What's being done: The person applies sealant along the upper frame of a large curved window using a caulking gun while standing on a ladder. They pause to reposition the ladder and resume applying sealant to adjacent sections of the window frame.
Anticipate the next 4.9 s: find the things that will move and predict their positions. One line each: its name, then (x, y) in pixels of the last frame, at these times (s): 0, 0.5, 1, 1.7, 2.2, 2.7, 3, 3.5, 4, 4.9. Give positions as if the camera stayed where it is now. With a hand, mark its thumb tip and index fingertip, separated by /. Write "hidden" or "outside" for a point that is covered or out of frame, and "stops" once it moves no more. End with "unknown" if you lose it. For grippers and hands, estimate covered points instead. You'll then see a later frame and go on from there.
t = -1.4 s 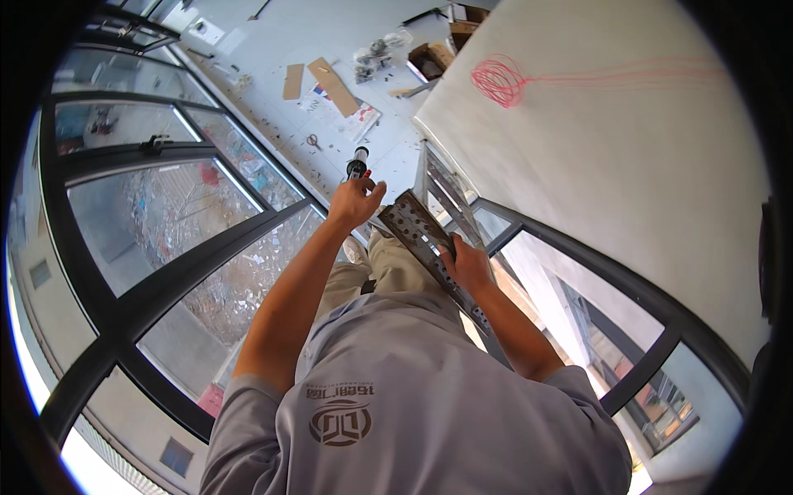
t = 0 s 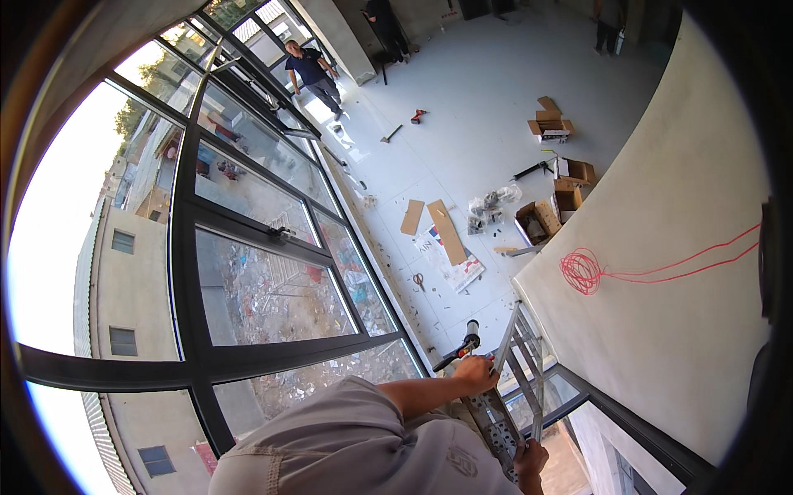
black caulking gun with red hook: (466, 345) (470, 358) (471, 350) (464, 352) (464, 358) hidden hidden hidden (450, 375) (432, 348)
left hand: (495, 374)/(485, 375) (496, 373)/(489, 370) (497, 373)/(488, 373) (506, 374)/(496, 375) (513, 373)/(502, 371) (525, 369)/(509, 354) (524, 365)/(507, 344) (527, 364)/(509, 340) (522, 355)/(516, 352) (466, 385)/(469, 370)
right hand: (519, 442)/(526, 448) (520, 439)/(525, 448) (521, 439)/(525, 446) (530, 447)/(533, 443) (535, 443)/(540, 436) (538, 437)/(547, 436) (541, 427)/(552, 424) (537, 428)/(547, 424) (538, 428)/(549, 432) (519, 387)/(535, 391)

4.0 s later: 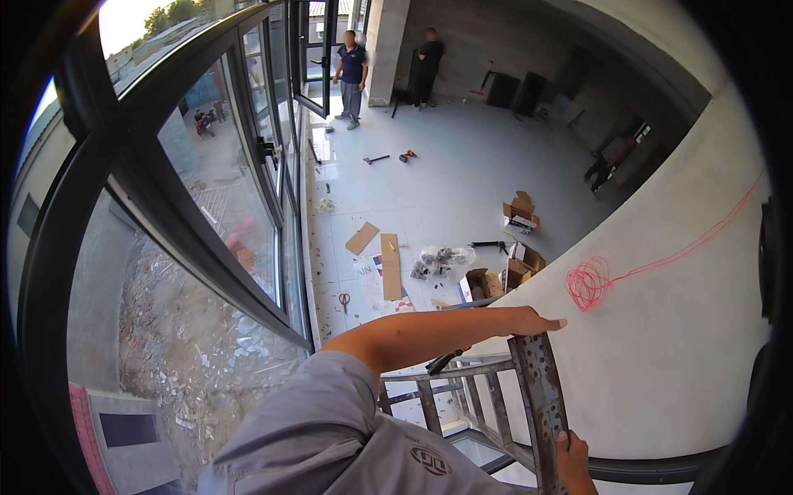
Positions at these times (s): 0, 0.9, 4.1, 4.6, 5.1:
black caulking gun with red hook: (444, 361) (417, 327) (438, 389) (437, 382) (437, 394)
left hand: (568, 321)/(534, 340) (469, 375)/(465, 362) (468, 359)/(466, 357) (475, 348)/(474, 347) (468, 356)/(463, 349)
right hand: (559, 432)/(562, 443) (553, 369)/(560, 382) (520, 494)/outside (509, 479)/(499, 475) unknown

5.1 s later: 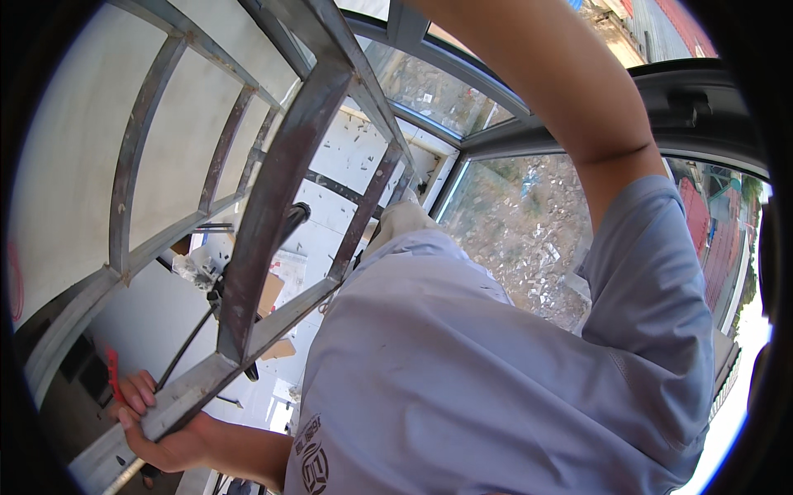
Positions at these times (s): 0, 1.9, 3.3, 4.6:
black caulking gun with red hook: (229, 282) (217, 294) (202, 339) (244, 280)
left hand: (123, 414)/(133, 415) (132, 426)/(126, 409) (128, 411)/(130, 403) (111, 404)/(99, 359)

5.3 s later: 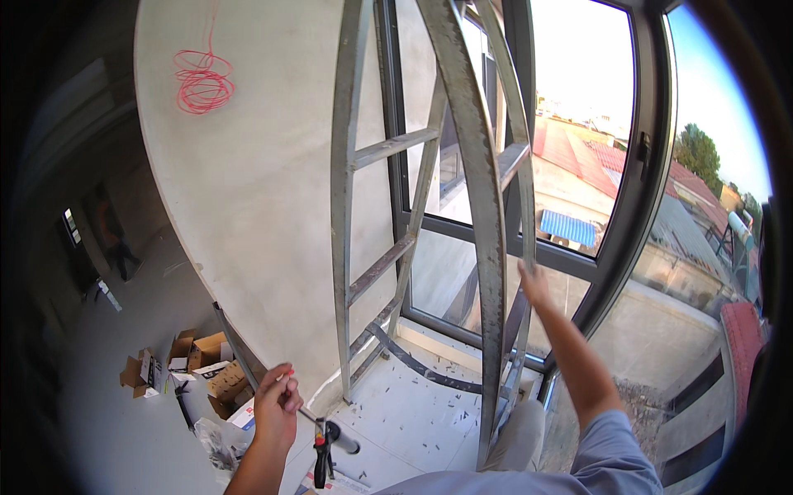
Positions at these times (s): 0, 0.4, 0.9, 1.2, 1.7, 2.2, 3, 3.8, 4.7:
black caulking gun with red hook: (328, 437) (299, 466) (298, 439) (310, 410) (335, 388) (348, 386) (379, 407) (367, 483) outside
metal stepladder: (446, 223) (446, 223) (446, 223) (446, 223) (448, 209) (426, 207) (375, 236) (305, 336) (132, 465)
left hand: (284, 379)/(287, 367) (258, 416)/(263, 415) (258, 398)/(268, 403) (278, 370)/(286, 375) (316, 345)/(323, 361) (347, 335)/(354, 348) (356, 329)/(360, 335) (291, 431)/(299, 433) outside
right hand: (517, 264)/(532, 261) (507, 311)/(529, 299) (520, 310)/(519, 310) (526, 304)/(524, 308) (538, 295)/(532, 297) (544, 295)/(537, 297) (550, 273)/(544, 283) (455, 252)/(450, 260) (252, 352)/(254, 360)

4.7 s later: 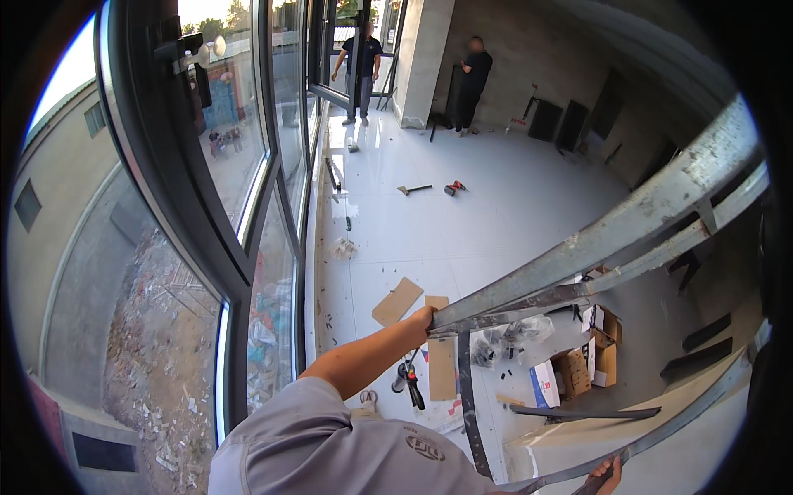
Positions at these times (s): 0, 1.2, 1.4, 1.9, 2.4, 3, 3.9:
black caulking gun with red hook: (408, 375) (385, 334) (386, 344) (373, 377) (366, 398) (383, 443) outside
metal stepladder: (582, 297) (536, 209) (534, 200) (510, 255) stops
left hand: (437, 311)/(443, 316) (377, 264)/(385, 286) (383, 274)/(389, 289) (368, 304)/(372, 306) (335, 337)/(337, 347) (333, 404)/(336, 407) outside
right hand: (616, 456)/(610, 455) (575, 388)/(570, 394) (572, 379)/(567, 378) (487, 430)/(493, 419) (453, 451)/(463, 442) (453, 479)/(456, 467) outside

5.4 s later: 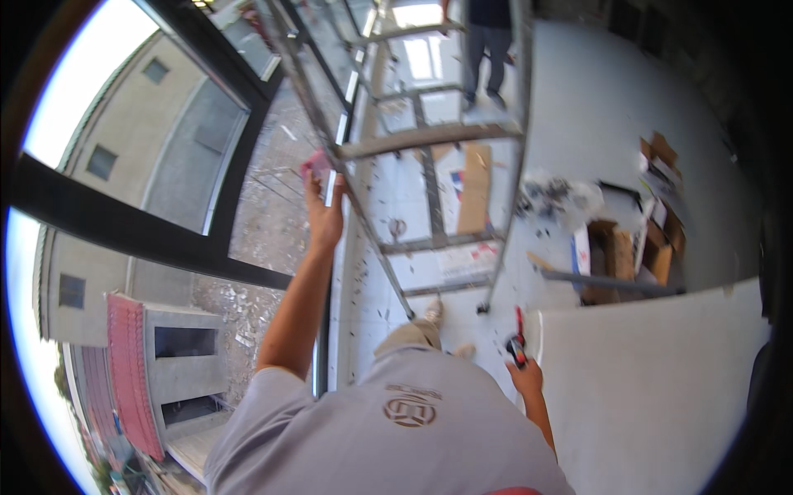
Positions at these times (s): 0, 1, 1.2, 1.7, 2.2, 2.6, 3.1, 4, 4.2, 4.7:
black caulking gun with red hook: (517, 346) (607, 334) (556, 349) (555, 309) (554, 285) (562, 264) (577, 221) (579, 196) (583, 201) (573, 156)
metal stepladder: (421, 142) (334, 43) (362, 59) (455, 59) stops
left hand: (335, 180)/(311, 174) (273, 152)/(299, 151) (264, 160)/(280, 153) (308, 157)/(282, 154) (428, 156)/(386, 125) (453, 152)/(418, 116) (491, 128)/(470, 116) (346, 73)/(356, 76) (352, 63)/(359, 57) (339, 43)/(348, 47)
right hand: (506, 364)/(520, 364) (542, 354)/(550, 361) (546, 360)/(556, 363) (547, 322)/(557, 330) (553, 299)/(557, 309) (571, 269)/(571, 286) (574, 232)/(581, 238) (582, 204)/(584, 208) (583, 208)/(585, 211) (577, 163)/(579, 165)

